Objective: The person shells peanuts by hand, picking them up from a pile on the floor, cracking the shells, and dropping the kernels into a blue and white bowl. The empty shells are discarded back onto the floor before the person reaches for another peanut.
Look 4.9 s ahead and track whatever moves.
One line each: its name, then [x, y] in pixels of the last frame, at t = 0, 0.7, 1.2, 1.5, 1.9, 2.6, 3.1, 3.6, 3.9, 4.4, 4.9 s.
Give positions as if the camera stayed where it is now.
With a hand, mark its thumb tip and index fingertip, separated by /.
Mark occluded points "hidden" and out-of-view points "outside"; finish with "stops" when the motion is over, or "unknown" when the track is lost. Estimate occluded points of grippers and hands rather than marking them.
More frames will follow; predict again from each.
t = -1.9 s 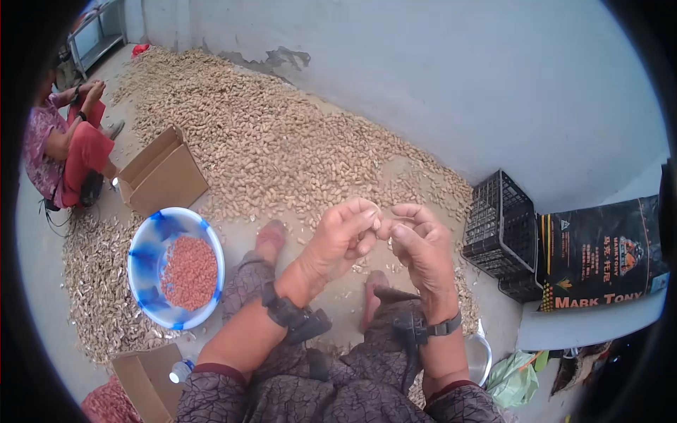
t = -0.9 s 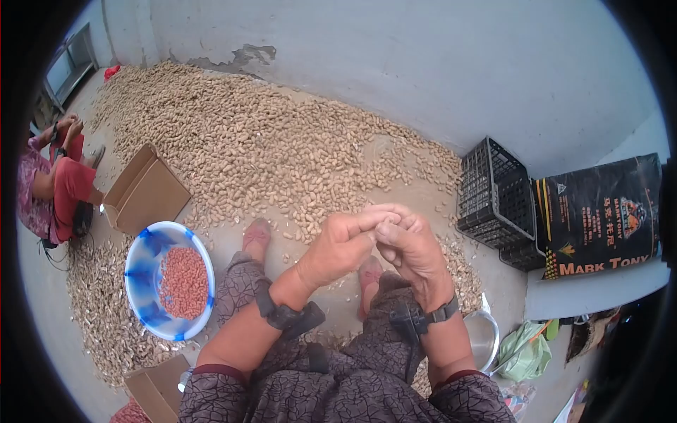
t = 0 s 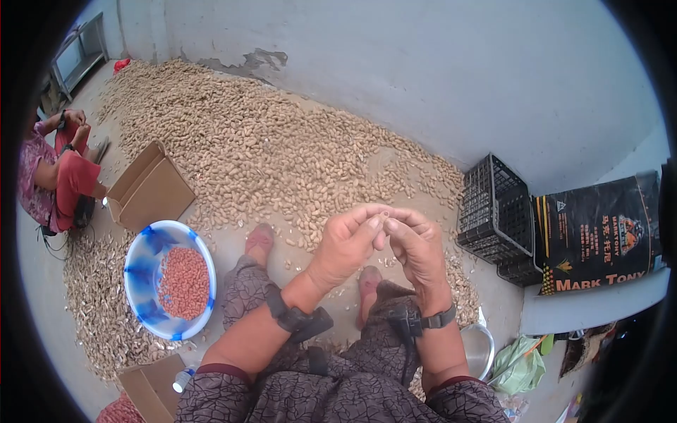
peanut in shell: [383, 217] [386, 228] [388, 235] [381, 223] [375, 222] [382, 222] [380, 231] hidden hidden hidden hidden
left hand: [382, 220]/[395, 214] [386, 235]/[396, 224] [377, 230]/[384, 222] [372, 217]/[382, 214] [368, 210]/[373, 226] [380, 226]/[380, 240] [376, 231]/[379, 240] [351, 210]/[364, 218] [370, 230]/[378, 236] [383, 245]/[389, 244] [364, 216]/[370, 227]
right hand: [391, 220]/[382, 214] [396, 236]/[384, 231] [388, 239]/[377, 233] [388, 226]/[386, 229] [373, 232]/[378, 232] [382, 234]/[384, 232] [384, 240]/[383, 234] [379, 246]/[378, 247] [409, 206]/[379, 230] [398, 205]/[367, 229] [376, 236]/[374, 227]

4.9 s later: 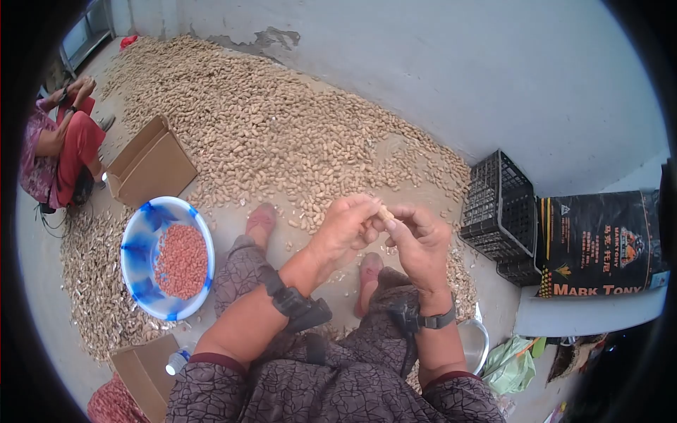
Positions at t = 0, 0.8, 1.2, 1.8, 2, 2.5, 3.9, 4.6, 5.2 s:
peanut in shell: [385, 215] [402, 221] [405, 224] [400, 215] [399, 213] [395, 206] [395, 204] [389, 199] [383, 195]
left hand: [376, 200]/[382, 212] [397, 223]/[410, 223] [400, 229]/[416, 228] [394, 221]/[405, 232] [395, 217]/[407, 228] [390, 204]/[405, 203] [391, 201]/[402, 201] [383, 197]/[396, 196] [374, 188]/[388, 191]
right hand: [389, 222]/[387, 213] [391, 225]/[389, 203] [395, 228]/[384, 211] [395, 219]/[381, 207] [396, 216]/[381, 205] [395, 215]/[392, 204] [399, 207]/[391, 207] [400, 198]/[393, 208] [391, 195]/[383, 203]

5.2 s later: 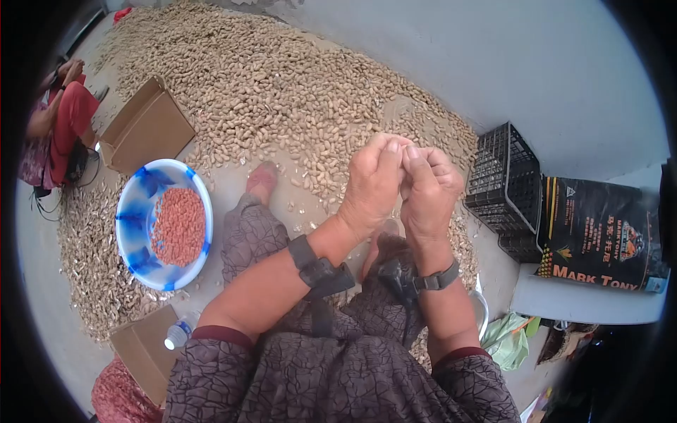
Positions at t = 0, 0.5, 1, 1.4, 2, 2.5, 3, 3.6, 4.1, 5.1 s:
peanut in shell: [404, 150] [398, 161] [404, 154] [418, 181] [417, 199] [406, 194] [407, 198] hidden hidden hidden
left hand: [395, 142]/[409, 147] [382, 134]/[400, 152] [395, 133]/[409, 157] [416, 158]/[420, 185] [416, 196]/[415, 207] [399, 199]/[402, 206] [397, 208]/[405, 213] [394, 200]/[402, 206] [393, 193]/[399, 204] [396, 186]/[401, 201]
right hand: [413, 150]/[404, 158] [410, 154]/[404, 164] [432, 176]/[427, 172] [428, 184]/[423, 180] [423, 195]/[423, 195] [408, 197]/[409, 195] [410, 201]/[410, 201] [390, 228]/[403, 226] [369, 232]/[383, 228] [411, 217]/[406, 217]

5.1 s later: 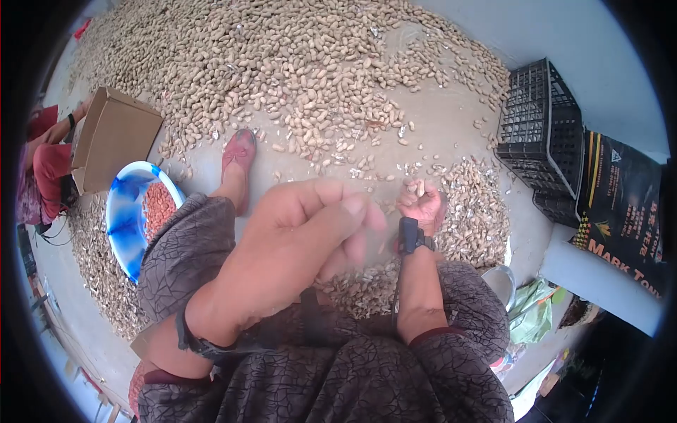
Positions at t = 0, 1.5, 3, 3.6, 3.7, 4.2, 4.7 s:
peanut in shell: [420, 188] [425, 234] [439, 210] [459, 208] [457, 209] [444, 215] [468, 230]
left hand: [362, 202]/[377, 225] [399, 239]/[414, 224] [432, 198]/[436, 184] [447, 215]/[455, 215] [453, 225]/[461, 221] [439, 200]/[463, 215] [467, 232]/[480, 221]
right hand: [426, 182]/[419, 183] [446, 237]/[458, 207] [462, 205]/[439, 195] [482, 201]/[458, 199] [482, 200]/[455, 199] [480, 214]/[453, 202] [455, 250]/[431, 197]

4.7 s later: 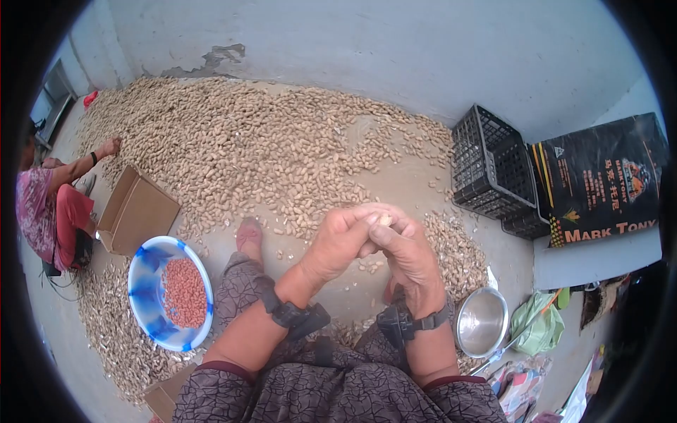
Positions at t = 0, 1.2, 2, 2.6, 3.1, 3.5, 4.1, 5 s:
peanut in shell: [385, 220] hidden [378, 210] [369, 213] [374, 215] [374, 221] [375, 228] hidden
left hand: [382, 219]/[396, 218] [395, 232]/[401, 231] [371, 209]/[386, 201] [355, 199]/[375, 201] [362, 195]/[376, 210] [359, 194]/[376, 220] [353, 196]/[365, 219] [371, 211]/[378, 218]
right hand: [375, 225]/[363, 211] [387, 223]/[368, 213] [383, 210]/[376, 207] [378, 208]/[370, 214] [381, 208]/[380, 208] [378, 222]/[376, 217] [384, 222]/[384, 218] [401, 204]/[379, 211]

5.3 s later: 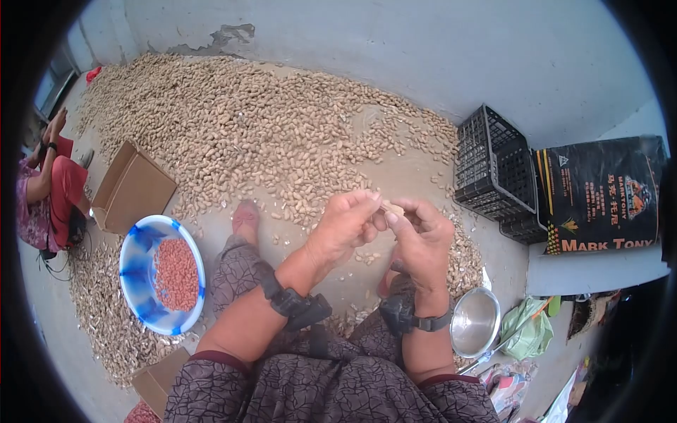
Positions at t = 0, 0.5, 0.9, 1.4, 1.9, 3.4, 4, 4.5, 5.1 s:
left hand: [379, 197]/[386, 210] [394, 220]/[405, 229] [400, 221]/[415, 215] [401, 219]/[416, 224] [400, 217]/[412, 221] [376, 194]/[394, 190] [393, 209]/[389, 225] [381, 203]/[385, 224] [378, 204]/[384, 228]
right hand: [390, 215]/[394, 202] [399, 221]/[396, 208] [393, 222]/[384, 206] [396, 222]/[382, 211] [391, 213]/[377, 206] [391, 206]/[380, 208] [402, 201]/[397, 208] [399, 203]/[390, 209] [401, 204]/[390, 207]

